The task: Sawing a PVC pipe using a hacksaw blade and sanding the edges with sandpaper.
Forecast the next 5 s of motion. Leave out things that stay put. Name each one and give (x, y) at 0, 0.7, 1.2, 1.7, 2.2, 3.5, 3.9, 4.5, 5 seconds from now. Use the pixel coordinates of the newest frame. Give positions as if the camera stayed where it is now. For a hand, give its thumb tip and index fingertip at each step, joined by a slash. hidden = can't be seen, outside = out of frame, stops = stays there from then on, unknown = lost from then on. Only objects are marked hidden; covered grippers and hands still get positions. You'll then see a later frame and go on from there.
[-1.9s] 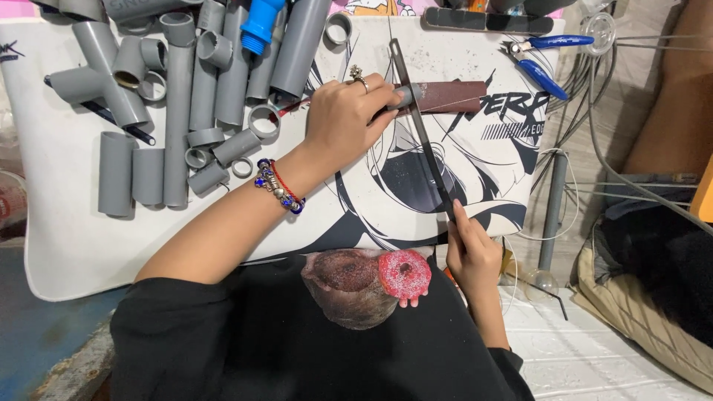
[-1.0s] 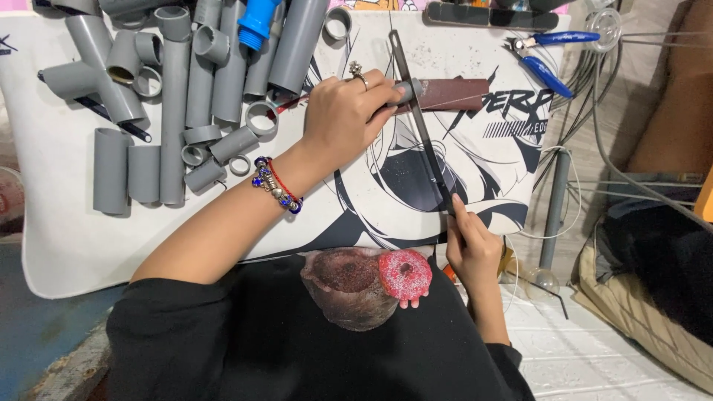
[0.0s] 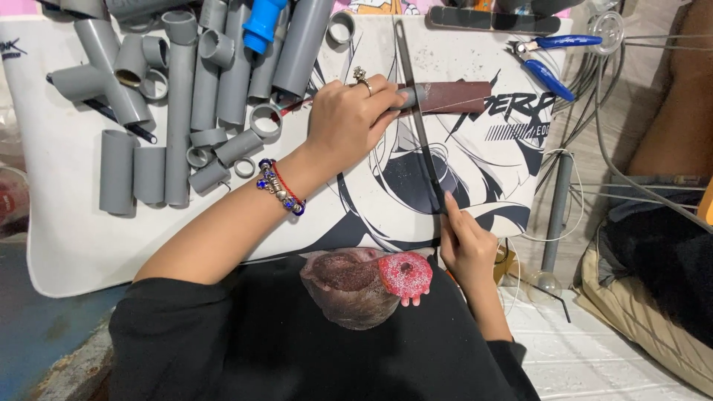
hacksaw blade with black handle: (422, 131) (423, 139) (428, 143) (426, 143) (431, 145) (498, 167) (560, 108) (506, 71) (539, 65)
short grey PVC pipe with saw groove: (403, 98) (403, 97) (398, 94) (397, 95) (396, 90) (392, 80) (379, 37) (373, 38) (350, 15)
left hand: (397, 107)/(401, 101) (400, 108)/(400, 101) (396, 104)/(398, 98) (393, 101)/(396, 96) (395, 99)/(397, 94) (395, 91)/(410, 88) (362, 57)/(382, 41) (365, 65)/(375, 44) (332, 41)/(351, 19)
right hand: (450, 216)/(448, 197) (451, 225)/(451, 206) (456, 228)/(454, 208) (456, 231)/(455, 208) (459, 231)/(457, 209) (572, 240)/(560, 213) (604, 196)/(601, 168) (574, 144)/(582, 107) (609, 59)/(612, 62)

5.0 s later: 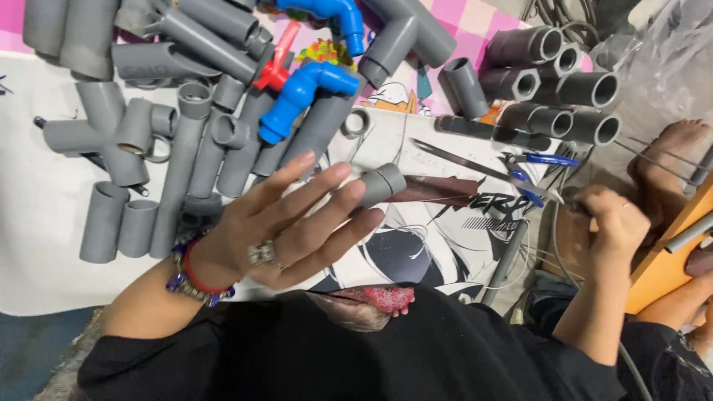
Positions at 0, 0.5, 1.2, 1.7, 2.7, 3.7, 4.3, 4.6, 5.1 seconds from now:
hacksaw blade with black handle: (524, 182) (494, 218) (469, 213) (470, 199) (470, 198) (439, 186) stops
short grey PVC pipe with saw groove: (375, 186) (164, 118) outside outside outside outside outside outside outside
left hand: (352, 190)/(377, 208) (165, 143)/(166, 146) outside outside outside outside outside outside outside
right hand: (580, 203)/(581, 203) (524, 252)/(527, 252) (508, 249)/(512, 278) (511, 244)/(516, 275) (504, 230)/(511, 257) (486, 225)/(487, 233) (479, 254)/(474, 250) (468, 243)/(467, 228) (423, 234)/(415, 226)

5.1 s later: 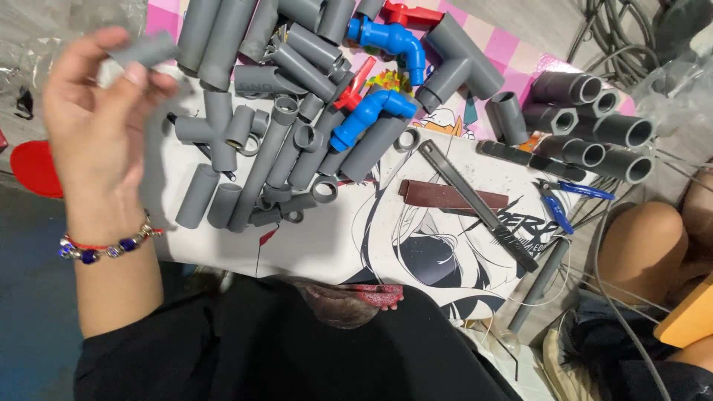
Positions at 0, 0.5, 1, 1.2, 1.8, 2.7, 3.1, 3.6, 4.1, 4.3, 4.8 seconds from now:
short grey PVC pipe with saw groove: (145, 52) (332, 172) (441, 259) (470, 229) (458, 208) (436, 227) (442, 230) (437, 228) (436, 236) (438, 232) (428, 227)
left hand: (143, 66)/(122, 39) (323, 189)/(319, 180) (433, 259)/(442, 247) (462, 247)/(469, 229) (437, 212)/(455, 204) (437, 228)/(435, 218) (444, 238)/(437, 223) (435, 227)/(436, 218) (438, 237)/(442, 227) (434, 224)/(440, 222) (430, 192)/(448, 222)
right hand: (454, 248)/(447, 239) (423, 311)/(418, 309) (480, 273)/(478, 238) (482, 220)/(475, 202) (459, 220)/(473, 204) (447, 233)/(449, 219) (469, 242)/(434, 227) (448, 223)/(433, 240) (468, 241)/(437, 242) (486, 242)/(434, 245) (481, 249)/(440, 248)

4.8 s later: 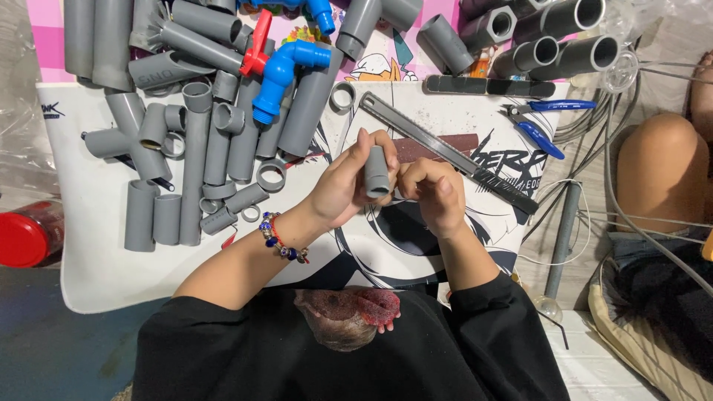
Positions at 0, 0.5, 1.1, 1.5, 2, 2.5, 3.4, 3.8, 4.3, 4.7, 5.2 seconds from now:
short grey PVC pipe with saw groove: (377, 172) (362, 163) (375, 186) (378, 192) (380, 185) (394, 166) (395, 152) (395, 151) (410, 163) (404, 159) (401, 154)
left hand: (365, 130)/(398, 160) (361, 127)/(396, 149) (376, 143)/(433, 160) (380, 147)/(436, 159) (373, 155)/(417, 143) (386, 170)/(387, 146) (389, 164)/(393, 137) (388, 162)/(387, 139) (407, 173)/(405, 155) (383, 145)/(403, 151) (377, 138)/(399, 149)
right hand: (445, 181)/(408, 199) (445, 179)/(413, 193) (443, 165)/(427, 170) (446, 163)/(429, 171) (439, 171)/(430, 163) (414, 181)/(422, 148) (394, 168)/(405, 162) (414, 169)/(426, 151) (449, 155)/(434, 152) (457, 133)/(493, 107) (435, 159)/(430, 146)

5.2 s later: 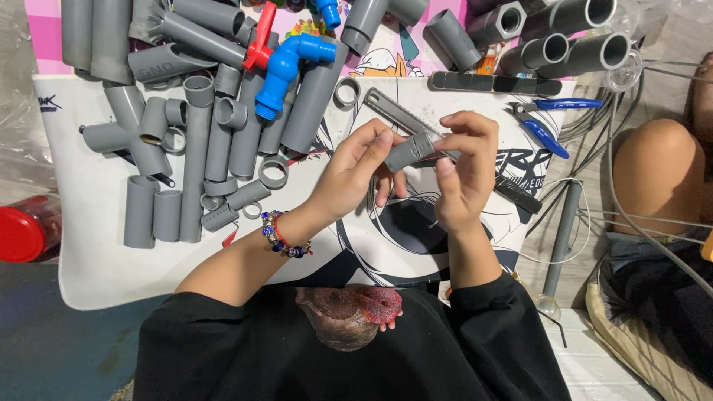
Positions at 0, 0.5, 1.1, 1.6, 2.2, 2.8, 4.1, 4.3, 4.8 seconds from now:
hacksaw blade with black handle: (452, 150) (452, 150) (452, 150) (450, 150) (455, 180) (422, 182) (424, 186) (423, 187) (422, 201)
left hand: (384, 136)/(406, 147) (402, 154)/(408, 146) (410, 168)/(404, 147) (408, 157)/(395, 145) (404, 169)/(399, 152) (406, 168)/(397, 158) stops
right hand: (443, 158)/(437, 144) (444, 148)/(433, 154) (490, 147)/(485, 151) (512, 210)/(518, 193) (469, 264)/(476, 249) (430, 269)/(440, 249) (425, 270)/(432, 251) (427, 271)/(434, 251) (424, 279)/(430, 262)

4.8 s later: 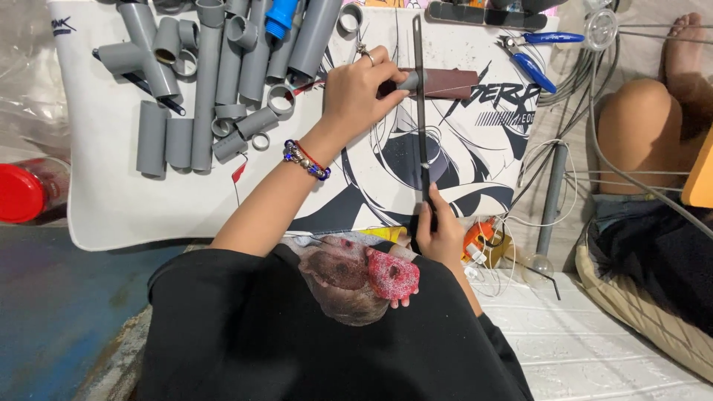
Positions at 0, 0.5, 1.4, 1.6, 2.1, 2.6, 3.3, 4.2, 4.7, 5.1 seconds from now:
hacksaw blade with black handle: (422, 125) (425, 126) (451, 147) (453, 149) (481, 114) (432, 106) (422, 115) (423, 118) (436, 135) (431, 126)
left hand: (408, 89)/(396, 82) (405, 90)/(395, 85) (405, 88)/(396, 81) (407, 90)/(396, 84) (405, 80)/(404, 70) (409, 86)/(401, 79) stops
right hand: (426, 207)/(431, 190) (437, 206)/(441, 186) (486, 227)/(489, 201) (485, 227)/(488, 208) (492, 203)/(471, 190) (433, 194)/(443, 177) (423, 201)/(429, 182) (426, 200)/(429, 185) (457, 215)/(458, 200) (445, 209)/(450, 192)

